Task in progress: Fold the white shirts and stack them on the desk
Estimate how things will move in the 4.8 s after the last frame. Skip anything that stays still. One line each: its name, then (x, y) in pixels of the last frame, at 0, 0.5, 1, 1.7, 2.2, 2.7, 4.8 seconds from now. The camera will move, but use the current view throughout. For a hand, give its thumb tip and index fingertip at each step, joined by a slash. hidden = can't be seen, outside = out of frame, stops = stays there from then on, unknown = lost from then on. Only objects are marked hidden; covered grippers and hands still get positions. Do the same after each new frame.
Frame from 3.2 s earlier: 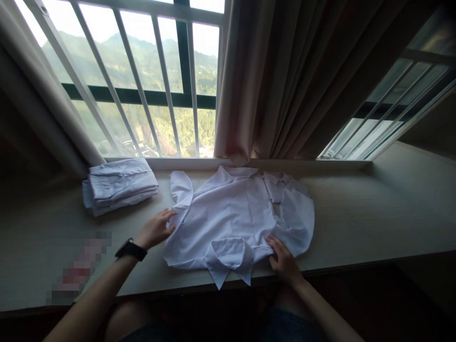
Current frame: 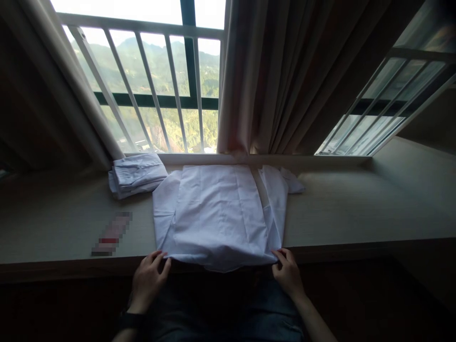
left hand: (168, 259)/(166, 253) (169, 228)/(172, 218) unknown
right hand: (277, 261)/(272, 250) (271, 232)/(271, 221) (271, 234)/(268, 225) (287, 218)/(288, 207) (316, 215)/(312, 213) (313, 232)/(319, 221) (352, 206)/(352, 205)

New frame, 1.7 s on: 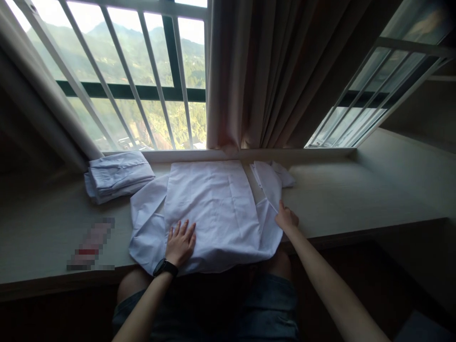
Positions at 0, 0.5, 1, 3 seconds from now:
right hand: (280, 214)/(280, 202) (308, 210)/(303, 207) (305, 225)/(311, 215) (342, 199)/(341, 198)

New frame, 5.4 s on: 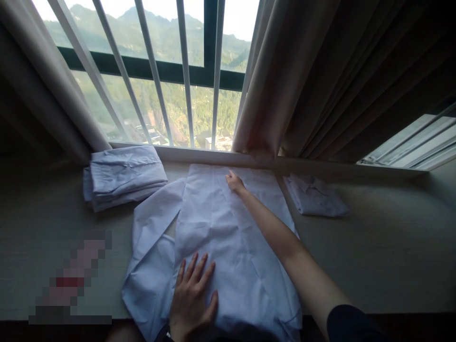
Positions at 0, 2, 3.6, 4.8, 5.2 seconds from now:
white long-sleeved shirt: (228, 249) (231, 271) (240, 262) (247, 295) (253, 313)
right hand: (226, 175)/(226, 171) outside/(299, 338) (220, 305)/(221, 276) (218, 315)/(219, 285) outside

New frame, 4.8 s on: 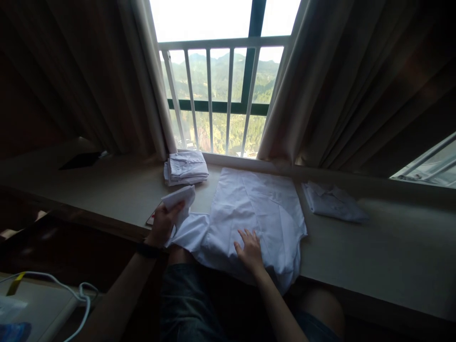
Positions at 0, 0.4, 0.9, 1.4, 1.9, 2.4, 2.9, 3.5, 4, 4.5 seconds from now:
white long-sleeved shirt: (251, 223) (253, 226) (252, 227) (256, 231) (254, 226) (253, 224) (254, 223) (251, 217) (251, 216) (255, 219)
left hand: (188, 208)/(186, 204) (229, 276)/(242, 265) (230, 284)/(242, 266) (202, 252)/(209, 235) (205, 255)/(208, 235) (206, 252)/(204, 237) (213, 265)/(221, 255) (224, 224)/(220, 211) (225, 211)/(221, 209) (223, 209)/(220, 208)
right hand: (234, 240)/(236, 230) (239, 258)/(237, 247) (246, 268)/(244, 257) (306, 281)/(292, 275) (346, 233)/(351, 227) (307, 135)/(314, 119) (325, 145)/(328, 141) (272, 130)/(282, 129) (279, 147)/(285, 148) (275, 162)/(279, 163)

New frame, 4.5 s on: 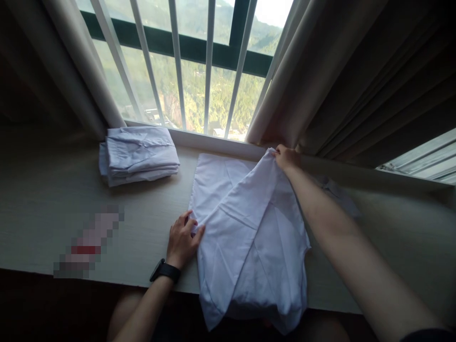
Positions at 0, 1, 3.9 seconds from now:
left hand: (203, 227)/(198, 225) (205, 228)/(198, 217) (293, 317)/(286, 309)
right hand: (273, 153)/(277, 153) (293, 208)/(294, 199) unknown

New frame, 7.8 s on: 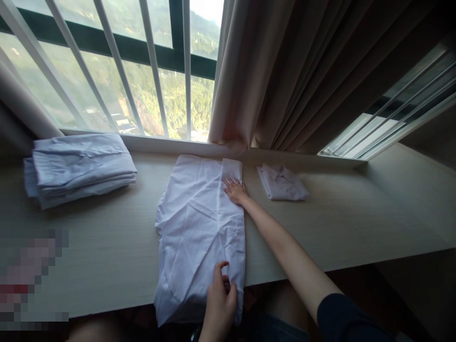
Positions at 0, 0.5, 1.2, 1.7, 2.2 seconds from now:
white long-sleeved shirt: (202, 237) (192, 243) (212, 245) (211, 253) (227, 239)
left hand: (235, 281)/(230, 267) (192, 290)/(199, 279) (140, 318)/(134, 309) (145, 235)/(139, 236) (165, 209)/(163, 195)
right hand: (225, 189)/(225, 181) (224, 200)/(224, 190) (245, 232)/(250, 216) (253, 250)/(256, 233) (259, 246)/(259, 230)

